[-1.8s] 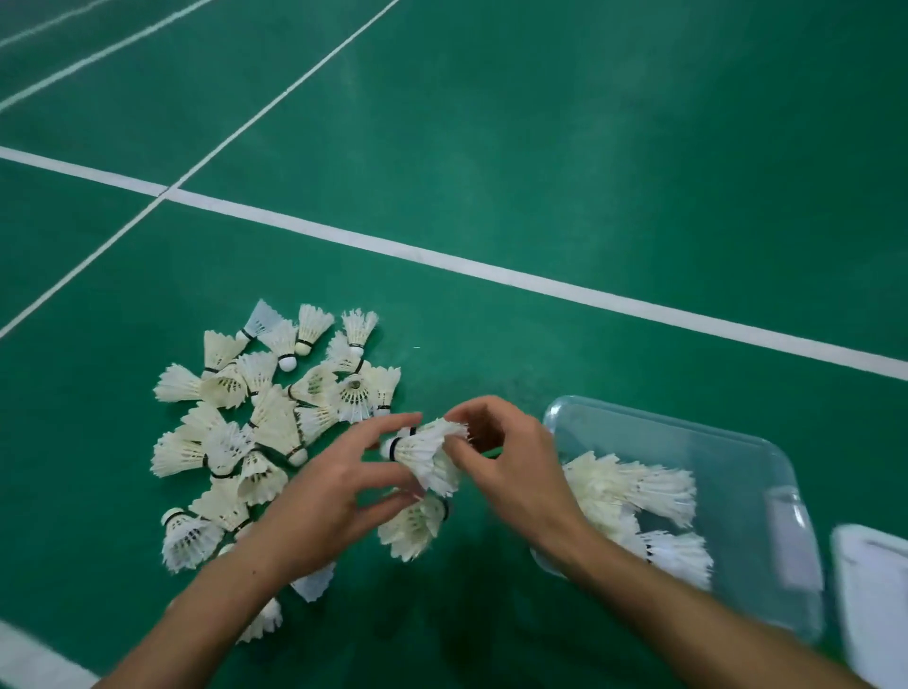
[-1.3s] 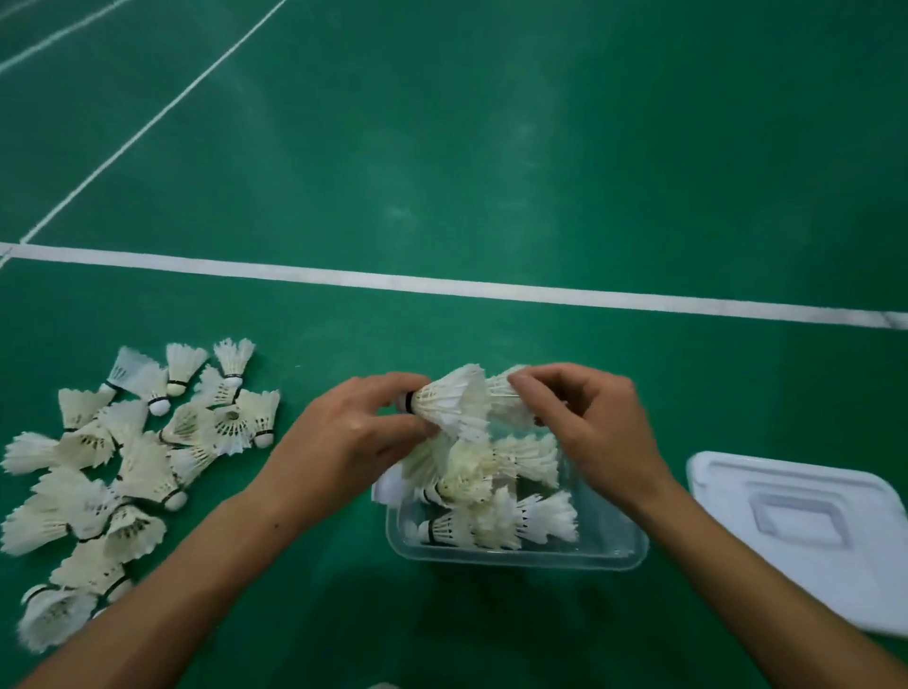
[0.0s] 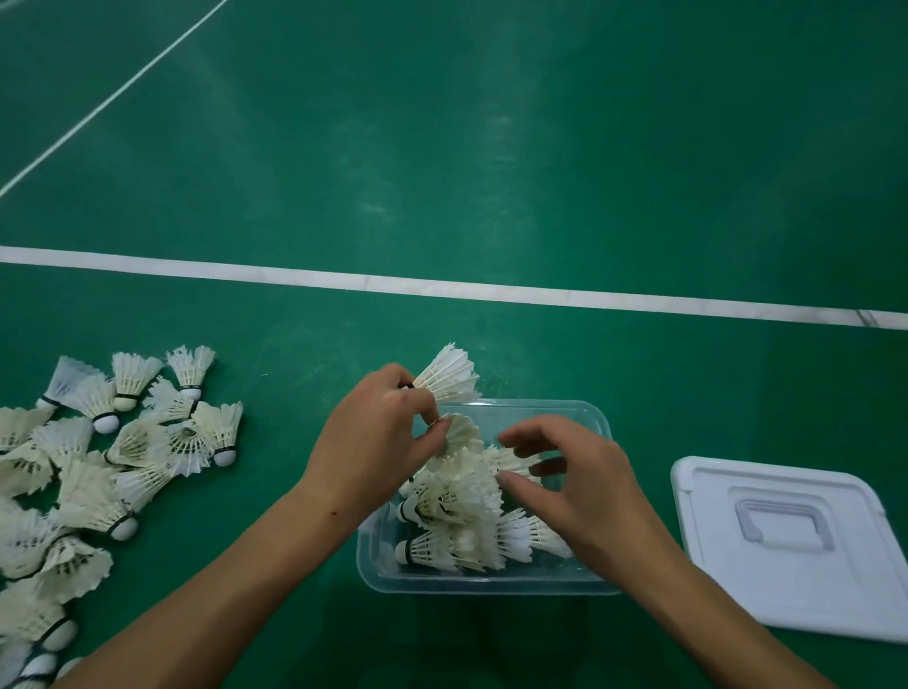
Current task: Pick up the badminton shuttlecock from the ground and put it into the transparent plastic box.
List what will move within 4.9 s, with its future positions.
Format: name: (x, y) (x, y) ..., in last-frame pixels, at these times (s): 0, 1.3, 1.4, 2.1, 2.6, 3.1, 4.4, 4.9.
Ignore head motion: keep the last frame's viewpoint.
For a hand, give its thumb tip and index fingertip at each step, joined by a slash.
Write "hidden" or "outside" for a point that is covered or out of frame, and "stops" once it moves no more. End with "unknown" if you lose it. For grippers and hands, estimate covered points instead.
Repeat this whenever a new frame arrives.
white feather shuttlecock: (443, 376) (446, 404) (452, 415) (562, 448) (515, 474) (520, 477) hidden hidden
left hand: (451, 420)/(432, 428) (421, 434)/(420, 422) (434, 444)/(436, 406) (529, 501)/(522, 429) (517, 515)/(512, 445) (522, 511)/(515, 455) (122, 493)/(90, 473) (135, 462)/(95, 458)
right hand: (500, 480)/(502, 445) (502, 513)/(512, 503) (504, 513)/(513, 496) (577, 469)/(588, 466) (529, 498)/(531, 493) (543, 487)/(548, 463) (176, 459)/(196, 432) (185, 435)/(194, 405)

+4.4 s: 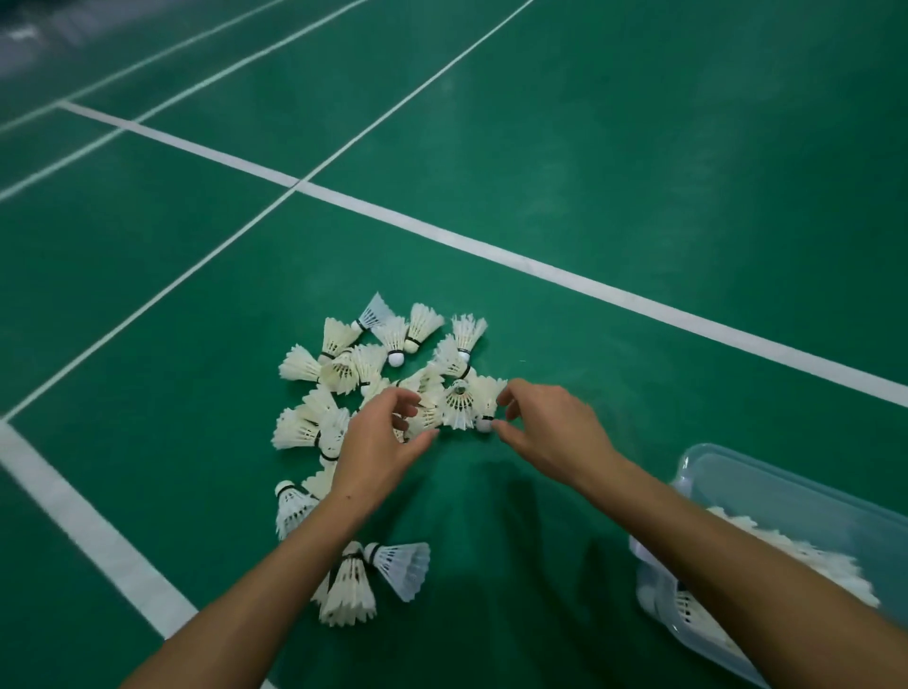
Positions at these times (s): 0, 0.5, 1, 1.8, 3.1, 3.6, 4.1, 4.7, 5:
white feather shuttlecock: (458, 405) (458, 405) (485, 416) (747, 456) (713, 459) (764, 481) (791, 512) (712, 510) hidden
cream feather shuttlecock: (487, 399) (481, 404) (589, 435) outside (738, 517) hidden hidden hidden hidden
cream feather shuttlecock: (428, 412) (426, 414) (470, 449) (737, 521) (705, 510) (757, 529) (763, 506) (749, 472) (754, 465)
left hand: (438, 430)/(419, 403) (434, 404)/(407, 389) (466, 419)/(462, 407) (766, 455)/(723, 497) (744, 457)/(714, 469) (802, 465)/(762, 497) (839, 481)/(778, 464) (774, 495)/(771, 439) (771, 510)/(774, 499)
right hand: (490, 420)/(502, 401) (474, 396)/(483, 371) (512, 403)/(513, 404) outside (778, 529)/(797, 513) (807, 546)/(806, 509) (846, 572)/(865, 565) (752, 529)/(754, 534) (780, 539)/(775, 513)

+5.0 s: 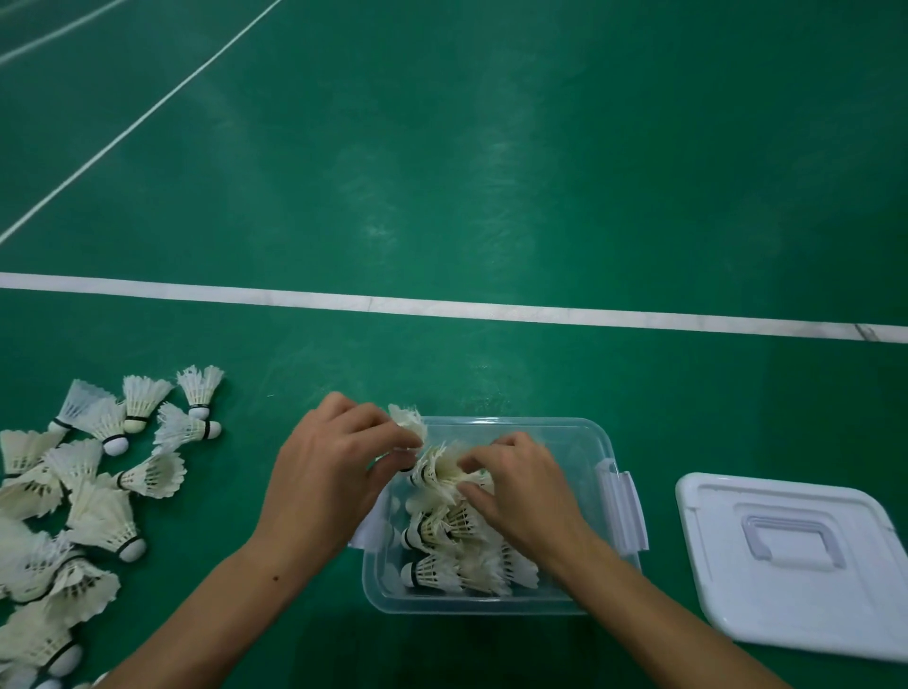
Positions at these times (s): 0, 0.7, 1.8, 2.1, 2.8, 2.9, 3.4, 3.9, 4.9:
cream feather shuttlecock: (407, 426) (492, 452) hidden hidden hidden hidden hidden hidden hidden
pale blue plastic shuttlecock: (123, 681) (123, 681) (123, 681) (123, 681) (123, 681) outside (128, 678) (411, 463) (491, 468)
cream feather shuttlecock: outside outside outside outside outside outside outside (309, 513) (430, 494)
white feather shuttlecock: outside outside outside outside outside outside outside (282, 497) (388, 481)
left hand: (413, 462)/(411, 451) (445, 464)/(443, 423) (454, 442)/(436, 411) (303, 468)/(284, 449) outside outside outside (283, 549)/(287, 502) (410, 500)/(411, 471)
right hand: (455, 477)/(454, 455) (496, 481)/(508, 474) (474, 453)/(493, 441) (341, 461)/(363, 440) outside/(101, 658) outside/(93, 669) (119, 672)/(122, 659) (422, 476)/(417, 453) (492, 454)/(477, 449)

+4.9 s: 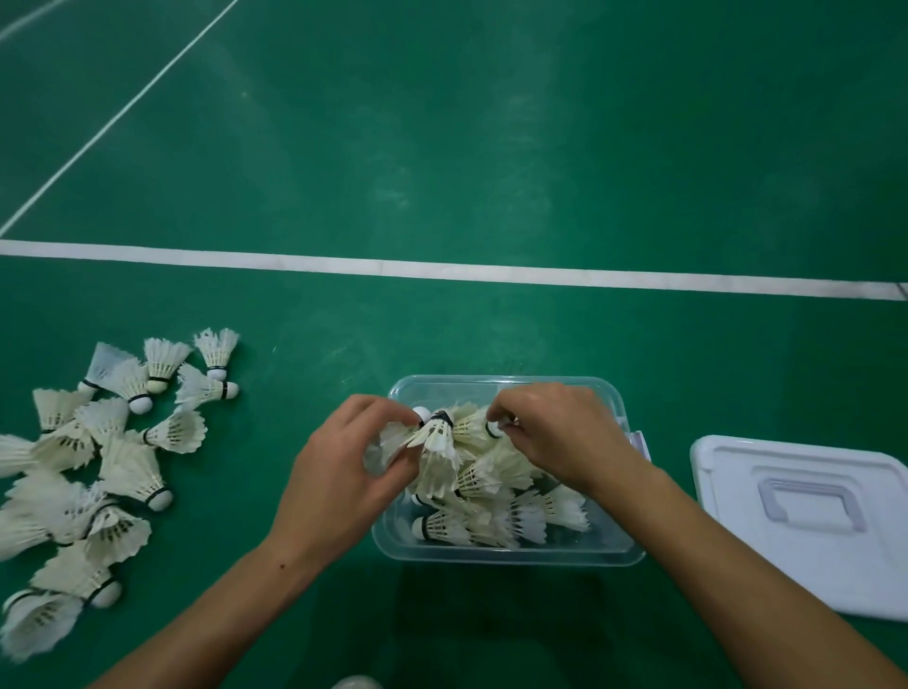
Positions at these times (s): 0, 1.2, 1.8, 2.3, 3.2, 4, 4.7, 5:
pale blue plastic shuttlecock: (499, 426) hidden (530, 410) (530, 410) hidden hidden hidden hidden
cream feather shuttlecock: (437, 449) (504, 400) (594, 393) (538, 413) (535, 426) hidden hidden hidden
white feather shuttlecock: (397, 438) (462, 397) hidden hidden (499, 408) (606, 402) (561, 420) (545, 421)
left hand: (417, 453)/(418, 427) (495, 394)/(467, 406) (500, 442)/(512, 382) (504, 455)/(514, 399) (504, 430)/(516, 362) (567, 434)/(561, 375) (560, 447)/(533, 425) (555, 447)/(536, 427)
right hand: (501, 412)/(487, 408) (515, 434)/(511, 429) (610, 427)/(620, 412) (556, 431)/(558, 427) (551, 426)/(540, 391) (627, 438)/(626, 421) (575, 436)/(567, 428) (561, 430)/(548, 426)

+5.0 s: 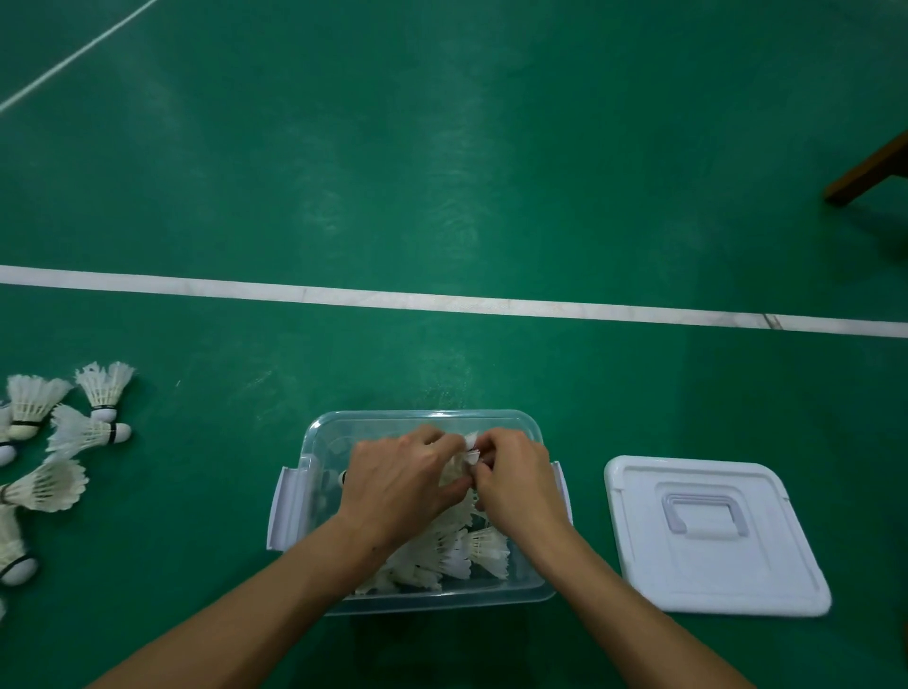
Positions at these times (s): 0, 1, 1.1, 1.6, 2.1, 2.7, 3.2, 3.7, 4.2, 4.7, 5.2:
white feather shuttlecock: hidden outside outside outside outside outside (195, 558) (360, 498) (363, 504) (380, 504) (397, 448)
cream feather shuttlecock: hidden outside outside outside outside outside (298, 504) (395, 510) (401, 527) (417, 530) (431, 486)
cream feather shuttlecock: outside outside outside outside outside (55, 609) (464, 470) (496, 500) (469, 521) hidden hidden
left hand: (475, 479)/(457, 459) (188, 467)/(174, 449) (112, 491)/(104, 475) outside outside outside (269, 538)/(256, 526) (390, 536)/(362, 523) (388, 547)/(371, 539) (409, 547)/(394, 544) (416, 493)/(407, 481)
right hand: (482, 460)/(469, 457) (250, 455)/(267, 424) (193, 474)/(208, 446) outside outside (57, 575)/(60, 570) (499, 456)/(501, 448) (527, 486)/(519, 480) (492, 501)/(484, 499) (478, 510)/(454, 504) (443, 495)/(432, 462)

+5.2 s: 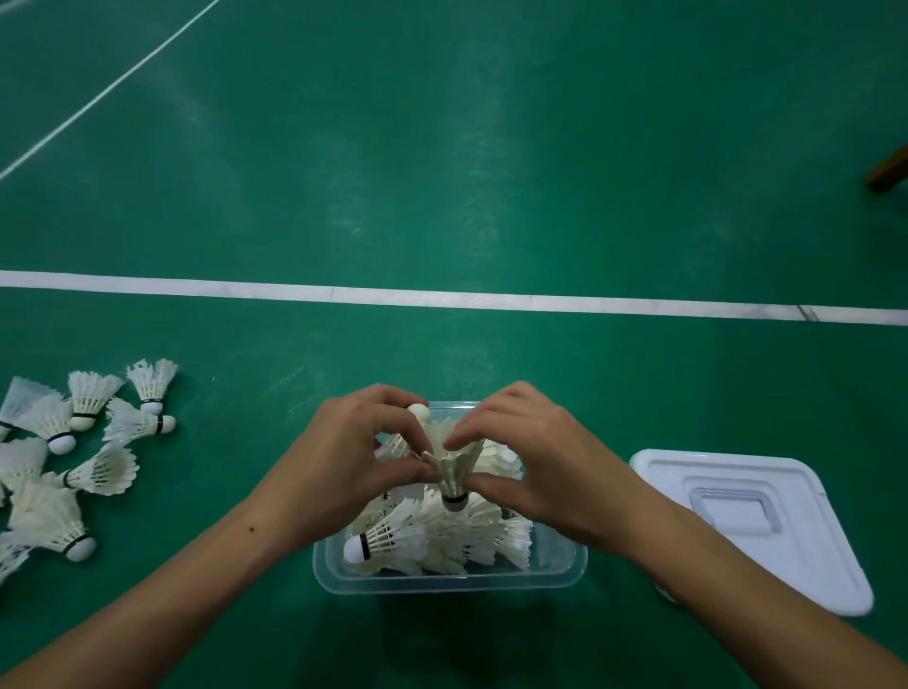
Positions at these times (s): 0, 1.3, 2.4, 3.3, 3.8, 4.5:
white feather shuttlecock: (418, 426) (337, 434) (446, 469) hidden hidden hidden
cream feather shuttlecock: (453, 469) (387, 478) hidden hidden hidden hidden
left hand: (438, 475)/(429, 464) (362, 439)/(345, 393) (403, 503)/(394, 454) (411, 468)/(387, 417) (216, 443)/(189, 416) outside
right hand: (464, 477)/(453, 446) (385, 486)/(403, 472) (446, 484)/(454, 478) (461, 451)/(473, 432) (254, 435)/(274, 398) (66, 500)/(68, 476)

